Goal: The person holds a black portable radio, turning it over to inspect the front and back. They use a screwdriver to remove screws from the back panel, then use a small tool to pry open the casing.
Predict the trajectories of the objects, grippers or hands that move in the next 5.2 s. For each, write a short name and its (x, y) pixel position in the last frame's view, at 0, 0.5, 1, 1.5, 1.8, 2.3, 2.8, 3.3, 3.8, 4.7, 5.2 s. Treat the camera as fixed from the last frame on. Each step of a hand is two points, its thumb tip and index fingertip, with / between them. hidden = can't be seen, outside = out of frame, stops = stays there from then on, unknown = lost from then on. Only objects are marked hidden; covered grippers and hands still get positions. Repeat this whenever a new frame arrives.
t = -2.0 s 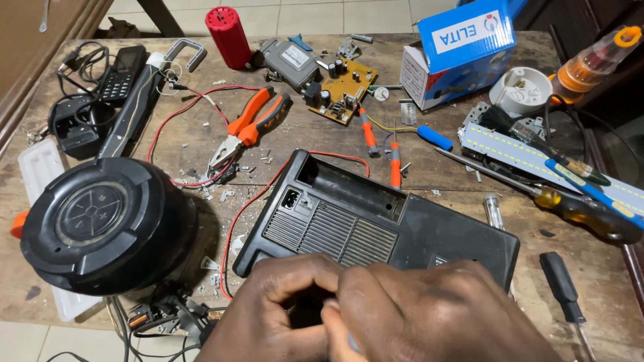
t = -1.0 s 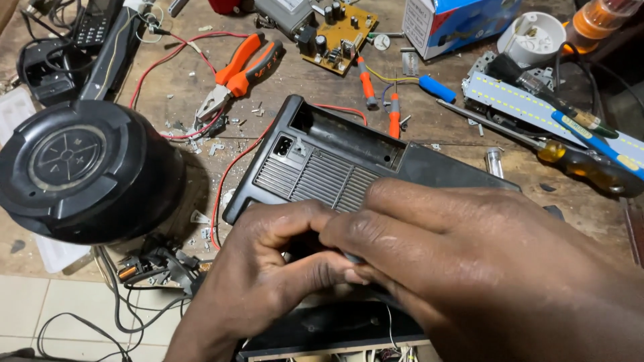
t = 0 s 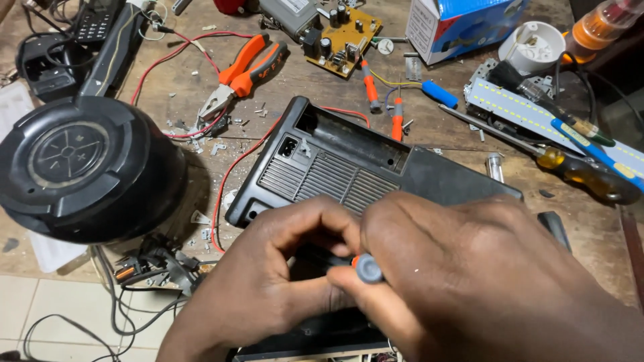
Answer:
black portable radio: (372, 199) (375, 197) (379, 199) (380, 198) (381, 198) (381, 197) (386, 194) (395, 197) (396, 198) (386, 203) (386, 231)
orange screwdriver with grey cap: (362, 265) (363, 267) (383, 278) (379, 279) (375, 276) (370, 275) (381, 273) (451, 255) (506, 241) (463, 250) (540, 112)
left hand: (365, 287)/(364, 256) (359, 274)/(386, 262) (379, 280)/(359, 273) (380, 284)/(374, 265) (368, 279)/(382, 264) (379, 285)/(360, 276) (342, 250)/(352, 198) (314, 274)/(298, 137) (307, 262)/(304, 137) (280, 248)/(268, 131) (323, 187)/(291, 143)
right hand: (351, 270)/(376, 255) (368, 272)/(379, 270) (373, 285)/(353, 272) (354, 289)/(392, 265) (366, 284)/(391, 275) (364, 293)/(345, 256) (384, 240)/(385, 232) (360, 298)/(362, 164) (346, 298)/(342, 158) (296, 268)/(340, 164) (497, 115)/(488, 109)

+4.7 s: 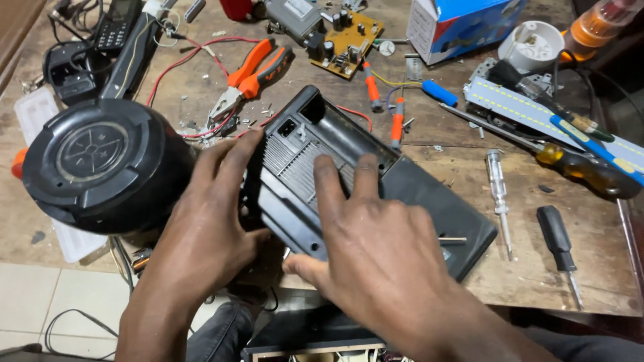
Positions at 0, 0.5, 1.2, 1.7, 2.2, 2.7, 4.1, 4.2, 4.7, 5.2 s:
black portable radio: (370, 196) (367, 222) (345, 221) (337, 214) (340, 208) (309, 225) (292, 228) (293, 224) stops
orange screwdriver with grey cap: (443, 240) (521, 108) (428, 117) (473, 160) (458, 180) (417, 228) (513, 153) (495, 161) (453, 179) (472, 155)
left hand: (270, 239)/(258, 129) (307, 180)/(277, 138) (367, 194)/(317, 140) (400, 182)/(358, 133) (281, 149)/(247, 107) (321, 170)/(273, 128) (356, 183)/(352, 177) (350, 180)/(348, 175) (336, 169)/(340, 152) (351, 181)/(357, 168)
right hand: (284, 258)/(326, 159) (480, 112)/(472, 106) (410, 119)/(404, 115) (425, 165)/(416, 180) (409, 187)/(419, 210) (376, 248)/(396, 264) (469, 165)/(468, 180) (462, 168)/(457, 178) (445, 189)/(469, 199) (430, 167)/(422, 166)

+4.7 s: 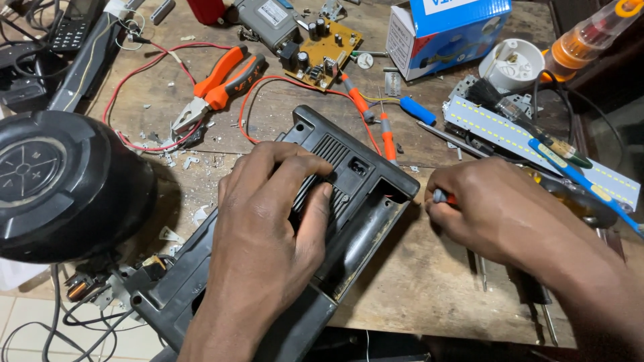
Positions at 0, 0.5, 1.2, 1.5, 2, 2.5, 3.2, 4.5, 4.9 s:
orange screwdriver with grey cap: (446, 198) (467, 178) (418, 212) (396, 213) (401, 214) (405, 225) (467, 171) (427, 177) (427, 176)
left hand: (324, 192)/(328, 174) (339, 204)/(346, 191) (307, 182)/(309, 179) (311, 187)/(310, 177) (293, 183)/(297, 169) (292, 182)/(297, 171) (362, 221)/(306, 151) stops
right hand: (437, 208)/(461, 220) (423, 189)/(414, 187) (390, 210)/(381, 204) (390, 208)/(413, 232) (391, 209)/(417, 223) (407, 234)/(421, 233) (459, 165)/(444, 171) (416, 175)/(408, 184) (411, 177)/(407, 186)

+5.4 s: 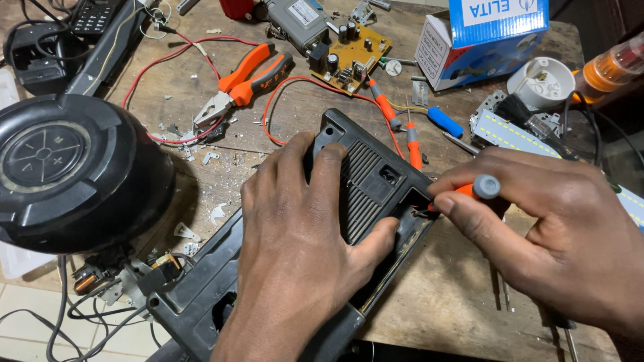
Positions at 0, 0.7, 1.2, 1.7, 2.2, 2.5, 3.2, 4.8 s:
black portable radio: (296, 250) (289, 254) (299, 254) (298, 253) (300, 256) (301, 255) (303, 258) (438, 246)
orange screwdriver with grey cap: (461, 194) (433, 195) (483, 195) (460, 188) (463, 197) (469, 198) (467, 195) hidden
left hand: (390, 224)/(340, 153) (430, 215)/(439, 195) (447, 221)/(423, 212) (462, 223)/(445, 190) (452, 220)/(463, 189) (459, 213)/(468, 193) (458, 226)/(472, 191) (336, 183)/(360, 171)
right hand: (445, 198)/(434, 196) (420, 227)/(488, 217) (436, 181)/(504, 221) (432, 179)/(502, 200) (448, 187)/(480, 196) (457, 216)/(478, 197) (442, 199)/(501, 214) (451, 176)/(426, 198)

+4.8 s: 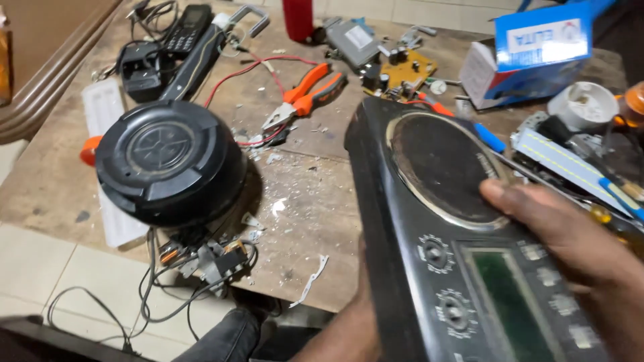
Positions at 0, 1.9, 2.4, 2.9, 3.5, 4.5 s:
black portable radio: (473, 246) (525, 182) (258, 204) (389, 198) (352, 207) (358, 223)
orange screwdriver with grey cap: hidden hidden hidden hidden (571, 208) (538, 228)
left hand: (384, 180)/(403, 172) (400, 130)/(428, 126) (303, 48)/(365, 76) (427, 216)/(374, 104) (405, 247)/(380, 143) (353, 173)/(369, 159)
right hand: (487, 184)/(461, 205) (578, 180)/(563, 187) (378, 204)/(368, 191) (544, 179)/(543, 173) (500, 218)/(495, 209) (499, 233)/(484, 231)

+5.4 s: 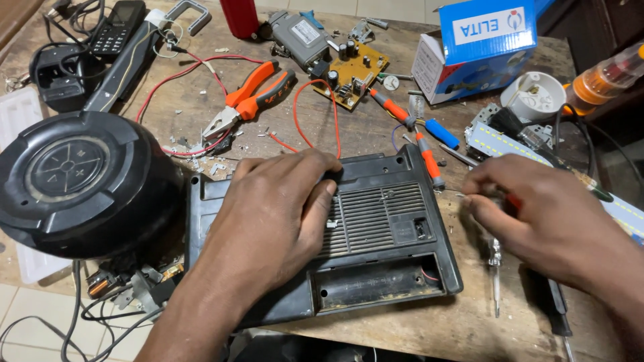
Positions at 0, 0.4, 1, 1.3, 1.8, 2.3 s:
black portable radio: (322, 239) (320, 242) (313, 237) stops
orange screwdriver with grey cap: (513, 201) (528, 266) hidden hidden hidden hidden
small silver screw: (459, 194) (426, 262) hidden hidden hidden hidden
left hand: (328, 188)/(336, 177) (335, 191)/(332, 182) (349, 195)/(329, 181) (343, 197)/(326, 181) stops
right hand: (475, 203)/(473, 200) (456, 258)/(429, 258) (427, 283)/(444, 284) (433, 285)/(441, 281) (409, 280)/(449, 285) (443, 286)/(423, 275)

